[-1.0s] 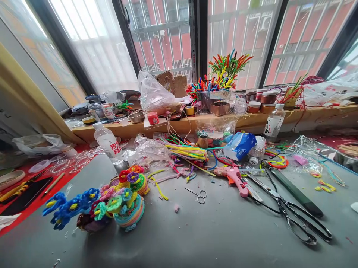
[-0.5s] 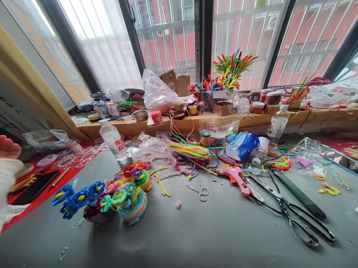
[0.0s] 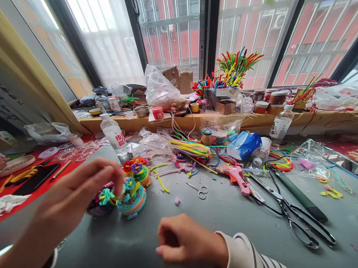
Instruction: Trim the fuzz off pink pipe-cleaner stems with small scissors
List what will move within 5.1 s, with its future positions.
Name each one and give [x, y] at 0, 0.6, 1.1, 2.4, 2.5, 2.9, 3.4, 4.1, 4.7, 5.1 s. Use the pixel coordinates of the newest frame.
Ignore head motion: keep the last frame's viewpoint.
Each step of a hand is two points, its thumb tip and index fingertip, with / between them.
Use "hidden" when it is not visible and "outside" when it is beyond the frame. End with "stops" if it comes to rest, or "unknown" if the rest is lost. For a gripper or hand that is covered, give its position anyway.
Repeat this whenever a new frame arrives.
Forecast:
small silver scissors: [199, 191] [198, 191] [198, 189] [198, 189] [198, 189] [198, 189] [198, 189] [203, 193] [198, 179] [189, 184]
pink pipe-cleaner flower: [182, 169] [182, 169] [184, 168] [195, 172] [195, 173] [196, 174] [191, 167] [177, 163] [177, 165] [179, 165]
tiny yellow pipe-cleaner piece: hidden hidden [191, 175] [204, 171] [202, 171] [199, 175] [208, 170] [197, 176] stops
left hand: [106, 166]/[113, 174] [179, 169]/[181, 166] [181, 170]/[182, 171] [191, 174]/[194, 173] [192, 175]/[196, 173] [193, 176]/[196, 175] [188, 170]/[190, 168] [178, 160]/[182, 158] stops
right hand: [157, 264]/[162, 254] [198, 190]/[202, 192] [189, 177]/[187, 175] [205, 171]/[207, 166] [204, 173]/[207, 166] [201, 175]/[205, 168] [207, 172]/[209, 169] [213, 196]/[213, 197] [197, 179]/[197, 179] [191, 183]/[187, 188]

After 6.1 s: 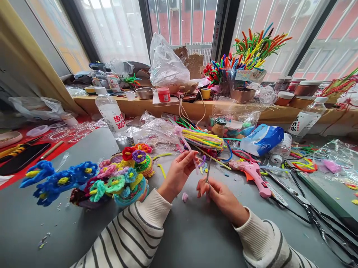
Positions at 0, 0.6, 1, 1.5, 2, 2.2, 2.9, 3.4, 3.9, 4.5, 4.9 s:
small silver scissors: [208, 177] [199, 190] [200, 189] [200, 186] [199, 189] [199, 189] [201, 185] stops
left hand: [193, 154]/[195, 154] [194, 155]/[197, 155] [193, 155]/[196, 154] [188, 153]/[191, 151] [194, 156]/[198, 155] [197, 157]/[202, 157] [190, 154]/[193, 152] [196, 157]/[200, 156] [197, 157]/[201, 156] [192, 155]/[196, 152] [193, 155]/[197, 152]
right hand: [206, 185]/[201, 195] [203, 202]/[198, 214] [201, 200]/[200, 211] [197, 196]/[203, 211] [204, 207]/[198, 213] [204, 207]/[199, 212] [199, 193]/[205, 211] [204, 204]/[200, 212] [200, 198]/[202, 212] [198, 194]/[204, 212] [200, 194]/[204, 211]

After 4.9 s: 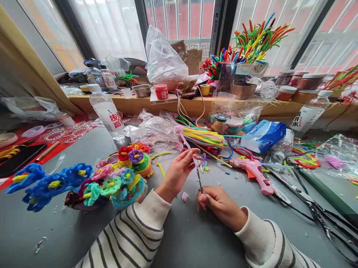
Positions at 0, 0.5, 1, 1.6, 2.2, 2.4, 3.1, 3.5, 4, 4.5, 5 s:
left hand: [193, 154]/[197, 150] [195, 154]/[200, 151] [196, 156]/[200, 154] [197, 156]/[201, 155] [196, 156]/[200, 154] [195, 154]/[199, 152] [198, 157]/[203, 156] [197, 156]/[202, 155] [191, 152]/[194, 151] stops
right hand: [201, 195]/[205, 211] [207, 198]/[202, 212] [204, 195]/[206, 208] [205, 194]/[206, 212] [202, 195]/[207, 212] [201, 195]/[209, 210] [206, 197]/[204, 212] [200, 194]/[208, 209] [198, 198]/[208, 211] [199, 195]/[207, 213] [206, 201]/[203, 217]

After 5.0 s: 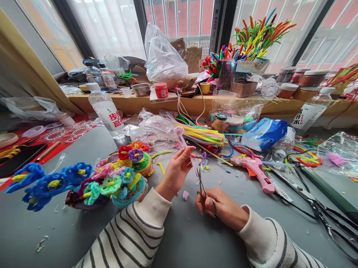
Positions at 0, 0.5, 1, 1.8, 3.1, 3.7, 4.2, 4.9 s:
pink pipe-cleaner flower: [186, 147] [192, 150] [187, 149] [193, 151] [193, 152] [193, 152] [188, 150] [195, 154]
left hand: [189, 149]/[192, 148] [196, 154]/[200, 155] [189, 150]/[193, 150] [197, 155]/[200, 157] [197, 155]/[200, 157] [198, 155]/[200, 157] [191, 151]/[195, 153] [199, 156]/[201, 161]
right hand: [207, 200]/[204, 215] [202, 200]/[205, 213] [198, 194]/[212, 209] [205, 198]/[207, 215] [202, 198]/[207, 214] [204, 195]/[205, 214] [202, 191]/[210, 209] [203, 195]/[205, 211]

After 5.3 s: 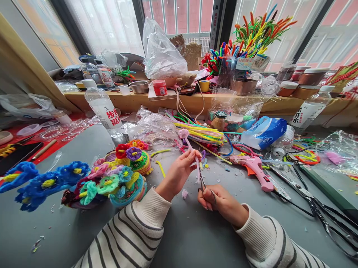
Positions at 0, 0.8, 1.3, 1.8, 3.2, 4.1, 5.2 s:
left hand: [196, 153]/[199, 157] [193, 151]/[197, 156] [198, 155]/[203, 162] [197, 153]/[203, 146] [198, 154]/[205, 155] [201, 157]/[207, 158] [192, 150]/[198, 150]

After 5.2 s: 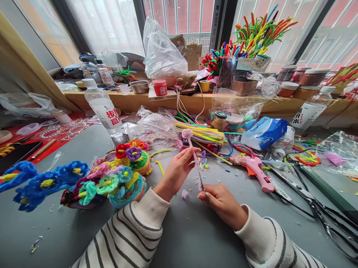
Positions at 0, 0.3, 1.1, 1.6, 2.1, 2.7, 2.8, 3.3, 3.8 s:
pink pipe-cleaner flower: [194, 153] [193, 153] [198, 157] [196, 156] [197, 156] [192, 158] [196, 159] [201, 160] [194, 158]
left hand: [192, 150]/[198, 150] [191, 150]/[196, 151] [198, 154]/[203, 157] [195, 153]/[199, 154] [197, 153]/[200, 158] [192, 153]/[195, 157] [196, 154]/[198, 159] [201, 157]/[205, 162] [192, 152]/[197, 156]
right hand: [198, 191]/[209, 205] [199, 195]/[208, 210] [204, 195]/[204, 210] [200, 191]/[209, 209] [204, 195]/[207, 212] [210, 193]/[203, 211] [210, 196]/[202, 213] [208, 195]/[206, 211] [203, 189]/[213, 206]

